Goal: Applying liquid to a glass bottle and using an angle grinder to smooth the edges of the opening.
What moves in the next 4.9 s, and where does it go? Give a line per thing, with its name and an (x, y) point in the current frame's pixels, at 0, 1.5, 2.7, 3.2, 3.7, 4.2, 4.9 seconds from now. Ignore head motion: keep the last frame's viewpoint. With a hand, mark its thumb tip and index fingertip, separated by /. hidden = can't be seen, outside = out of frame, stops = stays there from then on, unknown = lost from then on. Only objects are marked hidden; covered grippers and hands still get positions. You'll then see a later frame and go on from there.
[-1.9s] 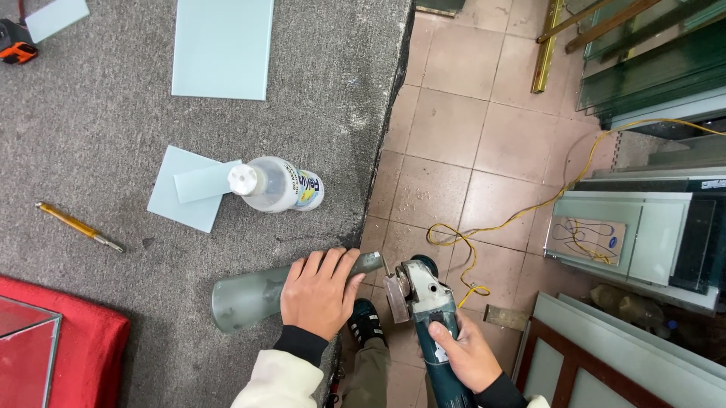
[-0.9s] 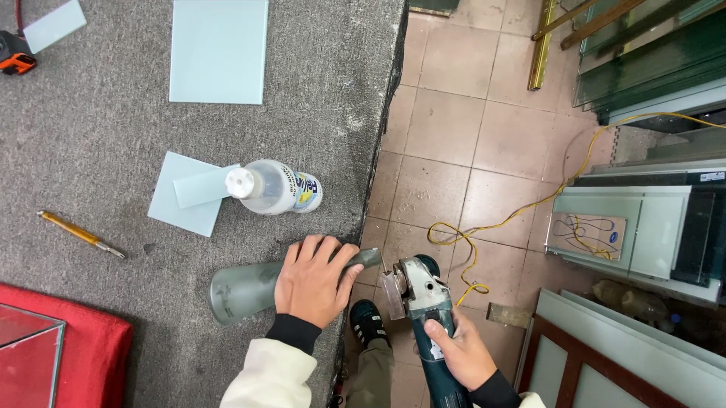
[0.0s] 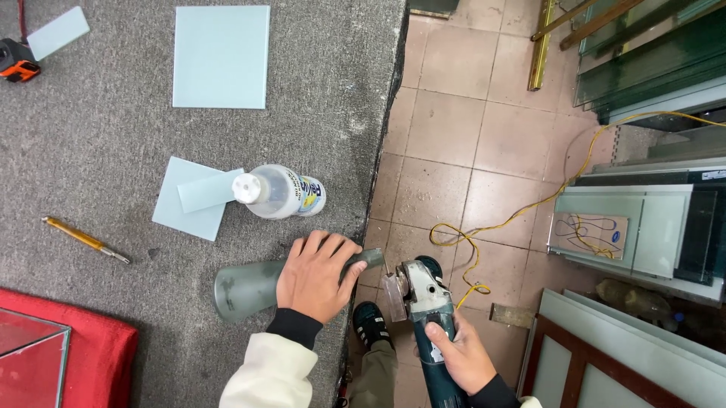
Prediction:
teal angle grinder: (432, 324) (433, 326) (453, 334) (436, 328) stops
right hand: (429, 322)/(425, 310) (429, 323)/(425, 308) (450, 332)/(441, 333) (432, 326)/(425, 328) (433, 324)/(428, 322) (432, 325)/(428, 321) (435, 323)/(431, 307)

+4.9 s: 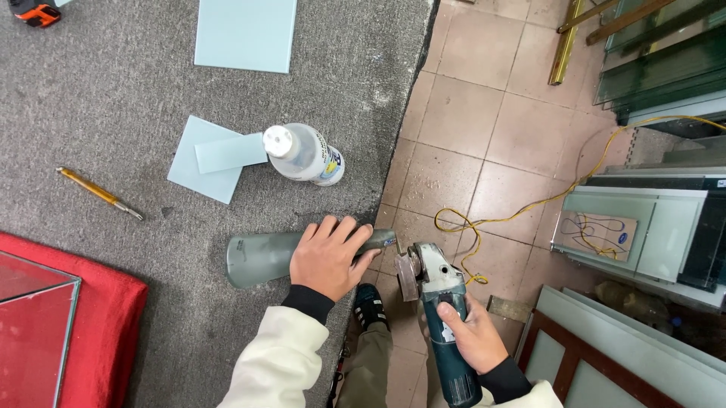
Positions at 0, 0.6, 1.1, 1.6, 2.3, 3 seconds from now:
teal angle grinder: (445, 305) (449, 307) (448, 299) (451, 308) (450, 300) (454, 321)
right hand: (442, 303)/(438, 289) (446, 306)/(439, 302) (444, 297)/(438, 297) (448, 308)/(440, 300) (447, 298)/(441, 298) (453, 321)/(446, 317)

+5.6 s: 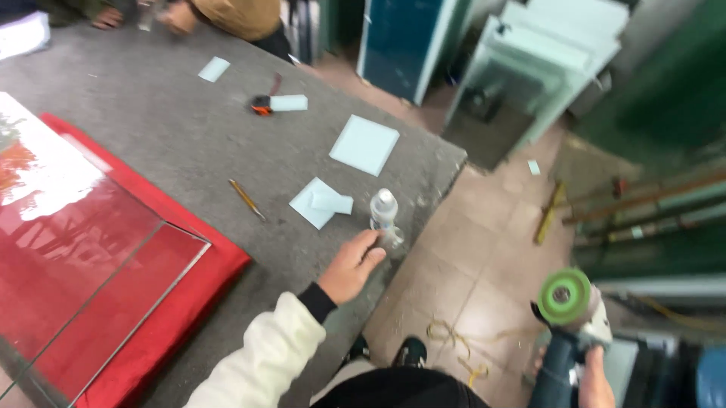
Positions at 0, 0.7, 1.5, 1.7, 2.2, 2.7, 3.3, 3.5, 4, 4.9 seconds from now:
frosted grey-green glass bottle: (369, 246) (334, 283) (342, 273) (344, 275) (345, 275) (345, 274) (350, 257) stops
teal angle grinder: (567, 340) (496, 357) (418, 362) (418, 358) (415, 361) (413, 359) (419, 354) (419, 349) (418, 336) (419, 340)
left hand: (382, 250)/(387, 238) (373, 293)/(368, 275) (380, 295)/(381, 278) (383, 296)/(383, 278) (386, 295)/(384, 278) (386, 296)/(385, 278) (390, 281)/(392, 267) stops
right hand: (597, 344)/(541, 352) (503, 347)/(484, 357) (414, 351)/(408, 354) (417, 351)/(409, 353) (418, 354)/(410, 352) (416, 355)/(410, 352) (421, 351)/(415, 350) (420, 344)/(413, 347) (419, 330)/(411, 334) (419, 335)/(414, 338)

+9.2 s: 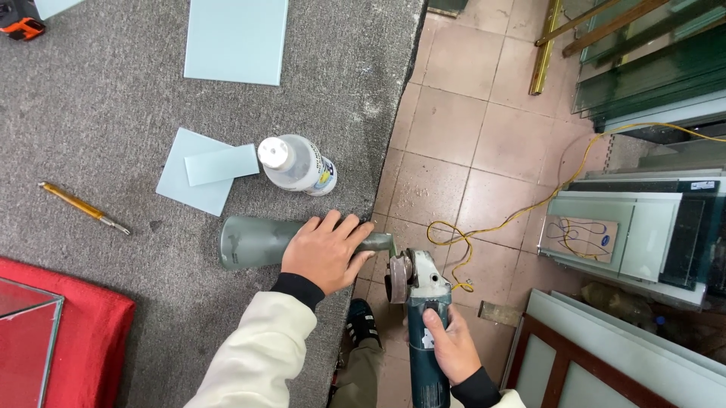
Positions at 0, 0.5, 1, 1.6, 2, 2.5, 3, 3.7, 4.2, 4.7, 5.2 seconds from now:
teal angle grinder: (428, 311) (430, 319) (429, 308) (428, 324) (430, 309) (427, 309) (424, 320) (439, 324) (428, 307) (429, 308) (429, 321)
right hand: (428, 308)/(422, 296) (428, 317)/(422, 313) (429, 304)/(426, 295) (425, 322)/(421, 316) (429, 306)/(427, 295) (426, 306)/(419, 297) (423, 317)/(422, 307) (438, 322)/(430, 314) (427, 304)/(417, 304) (426, 307)/(418, 305) (427, 319)/(422, 311)

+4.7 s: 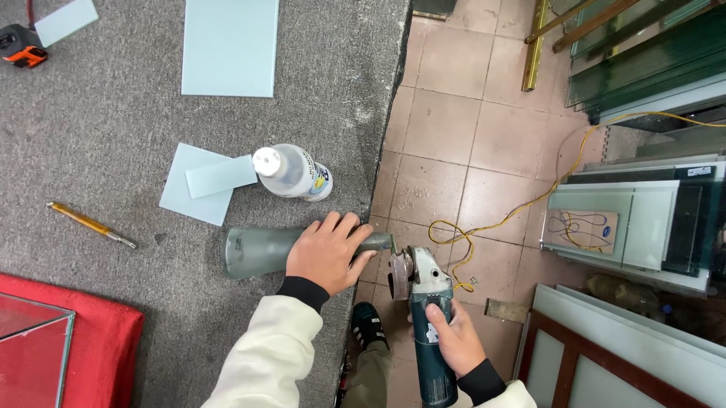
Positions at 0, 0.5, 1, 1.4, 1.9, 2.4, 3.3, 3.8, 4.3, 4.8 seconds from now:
teal angle grinder: (431, 306) (432, 319) (432, 304) (431, 305) (433, 321) (433, 304) (432, 323) (448, 318) (435, 312) (429, 305)
right hand: (428, 304)/(421, 303) (430, 317)/(426, 309) (429, 301)/(423, 299) (429, 303)/(421, 302) (431, 319)/(428, 311) (431, 302)/(423, 297) (430, 320)/(425, 312) (447, 315)/(439, 306) (434, 309)/(425, 304) (428, 302)/(420, 304)

